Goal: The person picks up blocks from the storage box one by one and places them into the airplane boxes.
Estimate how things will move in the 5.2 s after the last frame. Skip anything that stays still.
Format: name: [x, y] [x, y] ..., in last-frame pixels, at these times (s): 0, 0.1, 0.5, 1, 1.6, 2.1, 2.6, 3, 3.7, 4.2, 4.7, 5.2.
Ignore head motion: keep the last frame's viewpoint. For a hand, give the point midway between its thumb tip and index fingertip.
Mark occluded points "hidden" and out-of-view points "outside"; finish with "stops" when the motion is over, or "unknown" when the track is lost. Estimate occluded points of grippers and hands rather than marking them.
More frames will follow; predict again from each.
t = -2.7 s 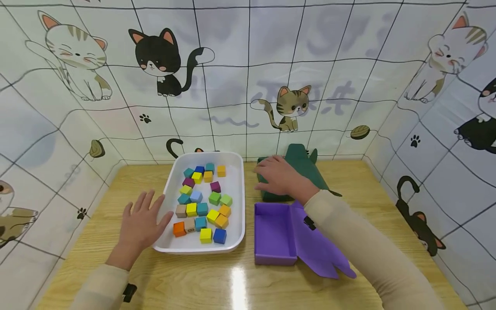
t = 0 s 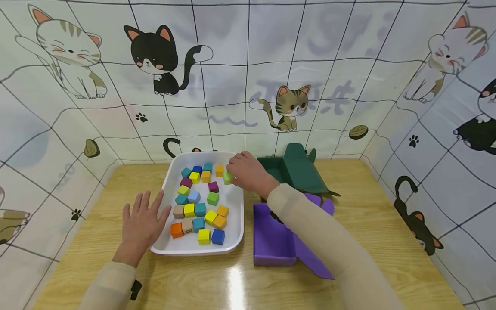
light green cube block: [228, 178] [235, 174] [259, 163] [264, 165] [262, 169] [259, 171] [259, 170] [258, 168] [259, 172] stops
right hand: [233, 178] [241, 174] [264, 166] [268, 166] [268, 171] [267, 171] [263, 169] [262, 165] [264, 166] [262, 163] [230, 191] [224, 213]

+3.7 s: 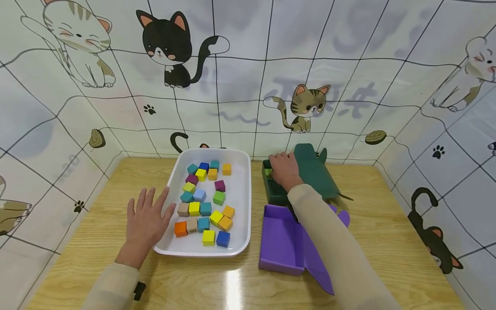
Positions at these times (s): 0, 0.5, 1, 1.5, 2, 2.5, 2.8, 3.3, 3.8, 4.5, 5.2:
light orange cube block: [229, 212] [229, 212] [229, 212] [229, 212] [227, 212] [232, 192] [243, 173] [271, 164] [281, 169] [277, 173] [276, 174]
right hand: [274, 167] [272, 164] [239, 192] [231, 214] [229, 215] [237, 193] [248, 175] [275, 165] [286, 167] [283, 170] [282, 171]

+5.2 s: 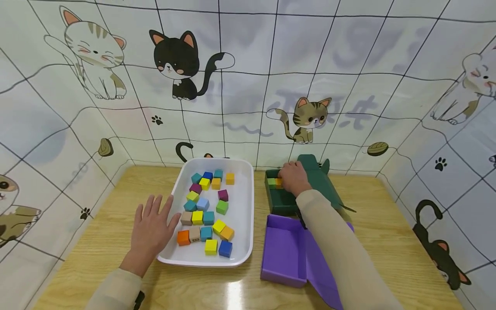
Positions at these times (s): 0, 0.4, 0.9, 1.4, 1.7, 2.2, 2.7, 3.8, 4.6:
dark blue cube block: [226, 249] [226, 249] [226, 249] [226, 249] [226, 249] [226, 250] [226, 247] [273, 179] [288, 178]
right hand: [285, 180] [283, 176] [250, 202] [229, 245] [226, 249] [225, 251] [226, 249] [275, 180] [291, 178]

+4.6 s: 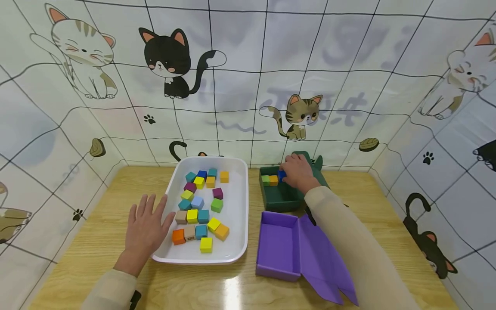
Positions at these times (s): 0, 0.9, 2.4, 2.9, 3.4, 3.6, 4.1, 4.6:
right hand: [285, 176] [285, 179] [240, 207] [226, 233] [226, 234] [226, 234] [225, 236] [227, 231]

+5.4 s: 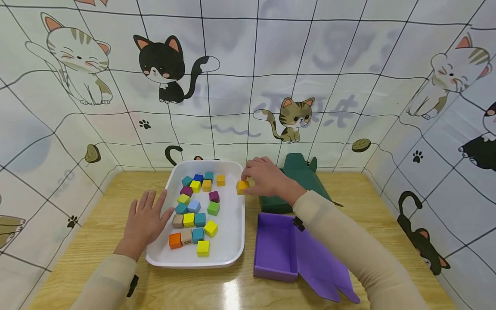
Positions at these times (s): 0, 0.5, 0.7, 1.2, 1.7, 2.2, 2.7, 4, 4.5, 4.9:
light orange cube block: [243, 187] [268, 180] [268, 183] [264, 186] stops
right hand: [247, 189] [271, 181] [271, 185] [267, 188] [266, 187] [265, 187] [266, 187] [215, 239] [213, 228] [214, 230]

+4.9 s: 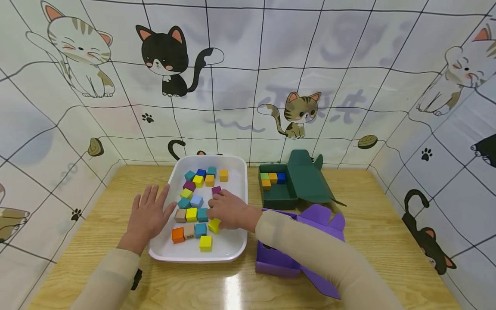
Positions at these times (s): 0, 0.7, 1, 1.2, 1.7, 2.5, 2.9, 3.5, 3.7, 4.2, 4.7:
yellow cube block: [214, 225] [219, 221] [229, 205] [241, 189] [274, 177] [274, 182] stops
right hand: [217, 226] [221, 222] [234, 205] [247, 190] [278, 178] [279, 183] [279, 184] [279, 186] [279, 186] [278, 181] [293, 180]

